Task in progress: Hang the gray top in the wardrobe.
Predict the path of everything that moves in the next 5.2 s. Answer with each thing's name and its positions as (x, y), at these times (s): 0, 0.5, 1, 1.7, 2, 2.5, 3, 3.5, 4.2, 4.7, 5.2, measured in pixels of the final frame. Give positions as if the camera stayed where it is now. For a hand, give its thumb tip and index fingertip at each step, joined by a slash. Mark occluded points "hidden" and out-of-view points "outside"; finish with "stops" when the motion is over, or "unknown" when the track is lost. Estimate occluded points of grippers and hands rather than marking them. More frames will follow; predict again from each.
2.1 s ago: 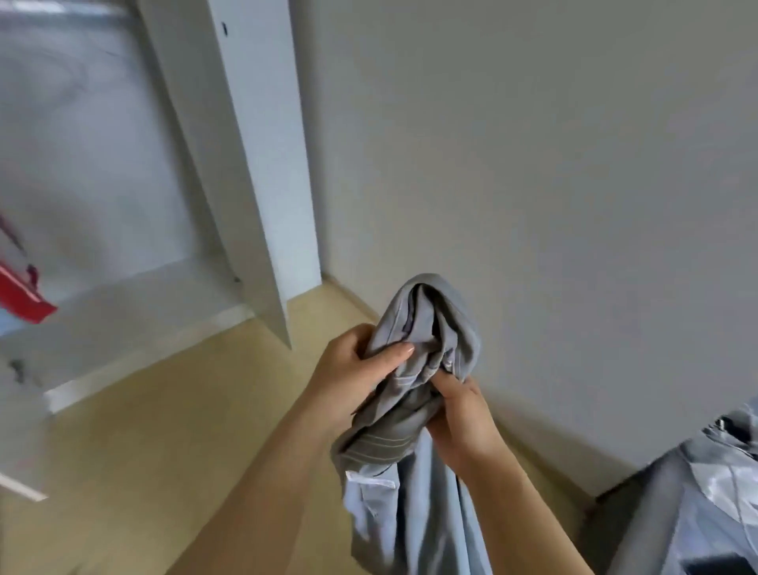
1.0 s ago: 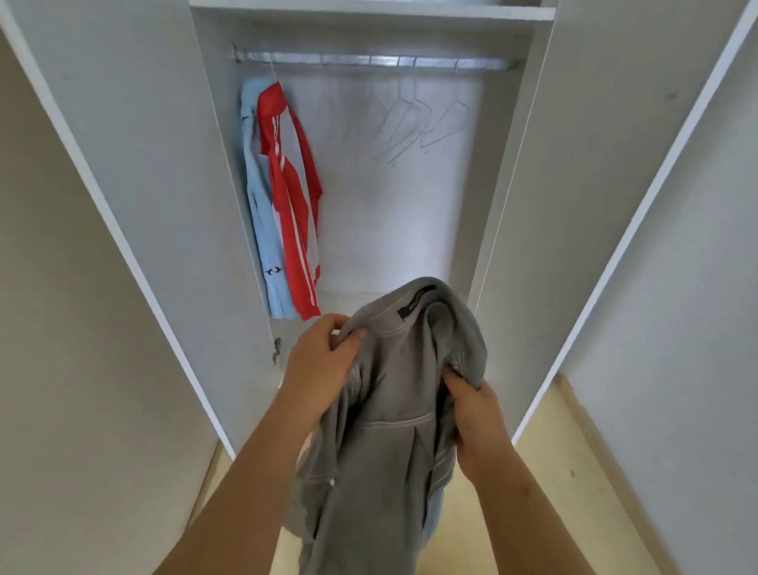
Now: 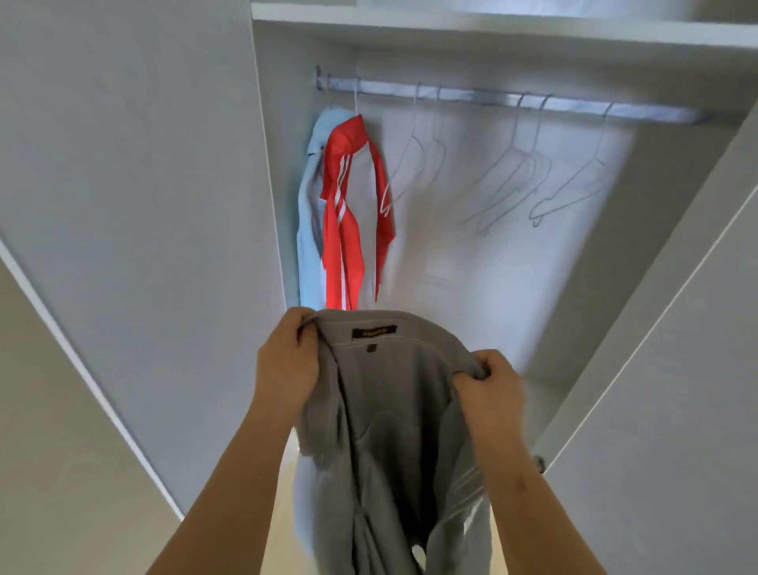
gray top: (391, 439) (331, 322) (347, 272) (351, 225) (339, 225) (320, 236) (349, 286) (413, 313) (437, 366) (389, 352) (403, 341)
white wire hanger: (403, 168) (403, 168) (403, 168) (405, 168) (396, 168) (374, 160) (391, 211) (415, 262) (477, 323) (479, 342) (450, 342)
left hand: (306, 318)/(324, 316) (336, 275)/(334, 243) (289, 204)/(295, 206) (330, 154)/(342, 164) (315, 153)/(326, 167) (306, 171)/(319, 179) (361, 216)/(366, 218) (412, 218)/(432, 222) (437, 281)/(444, 267) (360, 247)/(373, 238) (432, 271)/(444, 255)
right hand: (460, 369)/(459, 358) (380, 262)/(376, 270) (397, 212)/(396, 210) (373, 172)/(390, 173) (384, 165)/(377, 164) (367, 174)/(363, 174) (402, 236)/(398, 232) (478, 324)/(474, 322) (522, 296)/(499, 301) (519, 332)/(537, 340) (489, 311)/(495, 333)

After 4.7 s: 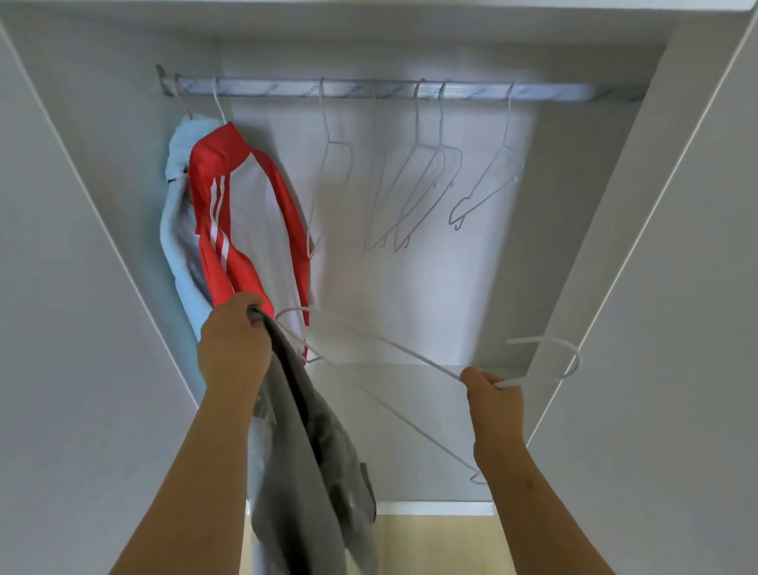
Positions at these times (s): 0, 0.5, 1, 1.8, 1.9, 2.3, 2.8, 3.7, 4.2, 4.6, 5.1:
gray top: (308, 451) (318, 444) (370, 450) (369, 435) (364, 434) (331, 427) (349, 446) (330, 471) (331, 474) (325, 468) (348, 444)
white wire hanger: (420, 391) (384, 400) (410, 391) (420, 325) (426, 330) (390, 314) (339, 357) (311, 394) (314, 398) (341, 379) (369, 372)
left hand: (242, 316)/(260, 296) (344, 332)/(355, 310) (409, 370)/(416, 339) (368, 304)/(369, 289) (368, 304)/(371, 288) (331, 285)/(338, 266) (293, 331)/(299, 324) (272, 346)/(277, 355) (289, 350)/(275, 358) (308, 326)/(292, 346) (338, 333)/(331, 342)
right hand: (464, 383)/(487, 398) (424, 363)/(436, 397) (449, 335)/(437, 377) (446, 380)/(447, 366) (408, 389)/(411, 363) (381, 428)/(379, 434) (439, 387)/(440, 416) (442, 416)/(438, 431) (451, 406)/(448, 423) (411, 403)/(416, 411) (446, 351)/(434, 372)

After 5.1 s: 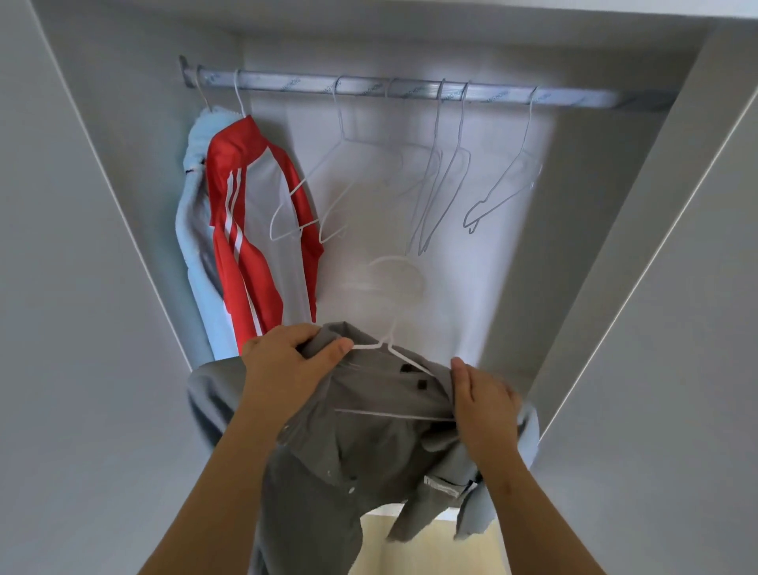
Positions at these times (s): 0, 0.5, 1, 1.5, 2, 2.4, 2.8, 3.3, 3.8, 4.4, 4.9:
gray top: (355, 445) (388, 441) (396, 455) (396, 466) (376, 442) (344, 396) (280, 308) (254, 275) (252, 217) (259, 209) (256, 215)
white wire hanger: (381, 373) (405, 384) (422, 391) (417, 395) (404, 372) (328, 337) (280, 271) (302, 237) (286, 164) (286, 152) (287, 155)
left hand: (350, 333)/(344, 341) (345, 332)/(337, 334) (392, 348)/(389, 323) (392, 341)/(386, 343) (316, 317)/(334, 320) (268, 306)/(278, 298) (233, 250)/(240, 240) (236, 216)/(244, 205) (235, 164)/(240, 151) (238, 168)/(242, 158) (231, 204)/(241, 179)
right hand: (458, 356)/(444, 377) (445, 338)/(440, 380) (459, 346)/(460, 391) (474, 355)/(469, 403) (441, 382)/(432, 406) (347, 357)/(332, 371) (288, 279)/(275, 288) (290, 247)/(279, 253) (275, 165)/(270, 178) (275, 167)/(266, 166) (256, 198)/(262, 181)

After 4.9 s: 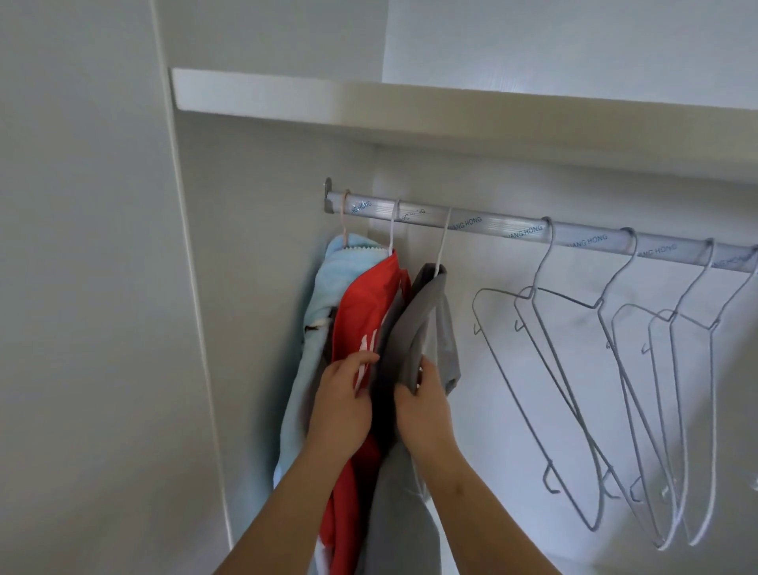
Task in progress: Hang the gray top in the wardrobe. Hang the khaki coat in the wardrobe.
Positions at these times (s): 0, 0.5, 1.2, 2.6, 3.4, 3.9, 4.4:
gray top: (409, 433) (417, 464) outside hidden hidden hidden hidden
left hand: (360, 386)/(381, 353) (356, 444)/(367, 419) outside unknown
right hand: (399, 383)/(405, 351) (383, 457)/(401, 414) outside unknown

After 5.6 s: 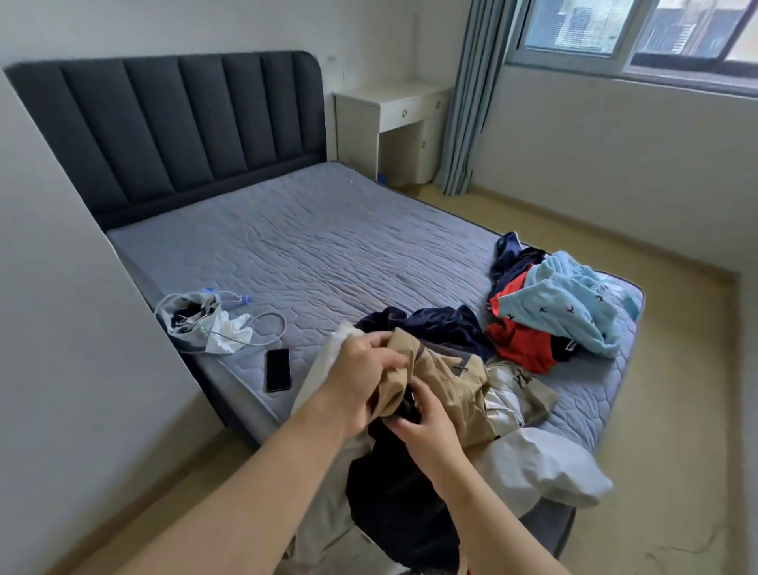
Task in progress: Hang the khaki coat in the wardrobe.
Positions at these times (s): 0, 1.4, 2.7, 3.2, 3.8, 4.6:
khaki and black coat: (420, 427) (410, 386) (365, 427) (354, 422) (221, 541) hidden
left hand: (402, 362)/(418, 353) (386, 266)/(397, 282) (363, 311)/(375, 326) (338, 356)/(338, 325) (43, 549)/(37, 561) unknown
right hand: (379, 414)/(382, 379) (476, 312)/(461, 303) (389, 375)/(390, 362) (351, 316)/(335, 325) (108, 455)/(125, 479) unknown

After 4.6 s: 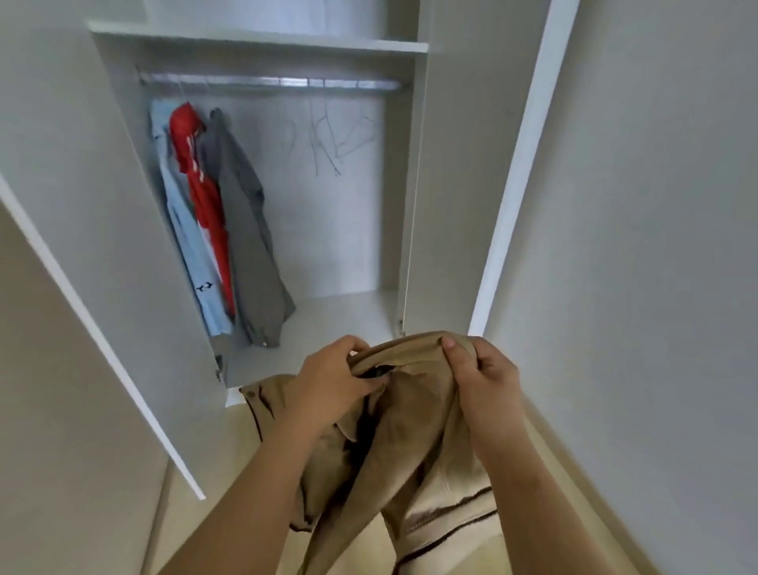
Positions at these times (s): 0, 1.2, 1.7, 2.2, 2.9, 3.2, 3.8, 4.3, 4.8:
khaki and black coat: (397, 451) (261, 240) (204, 201) (187, 179) (199, 175) (199, 198) (210, 207) (247, 234) (262, 252)
white wire hanger: hidden (258, 148) (258, 148) (258, 148) (257, 134) (252, 150) (272, 166) (307, 224) (328, 234)
left hand: (390, 371)/(376, 354) (197, 190)/(209, 191) (177, 151)/(190, 154) (146, 135)/(152, 134) (156, 134)/(169, 135) (157, 158)/(171, 161) (196, 159)/(201, 163) (228, 177)/(231, 180) (234, 177)/(235, 188)
right hand: (444, 340)/(436, 360) (287, 206)/(284, 216) (236, 166)/(233, 158) (239, 143)/(244, 138) (250, 129)/(246, 128) (244, 145)/(240, 144) (265, 180)/(271, 185) (321, 189)/(317, 203) (337, 203)/(347, 212)

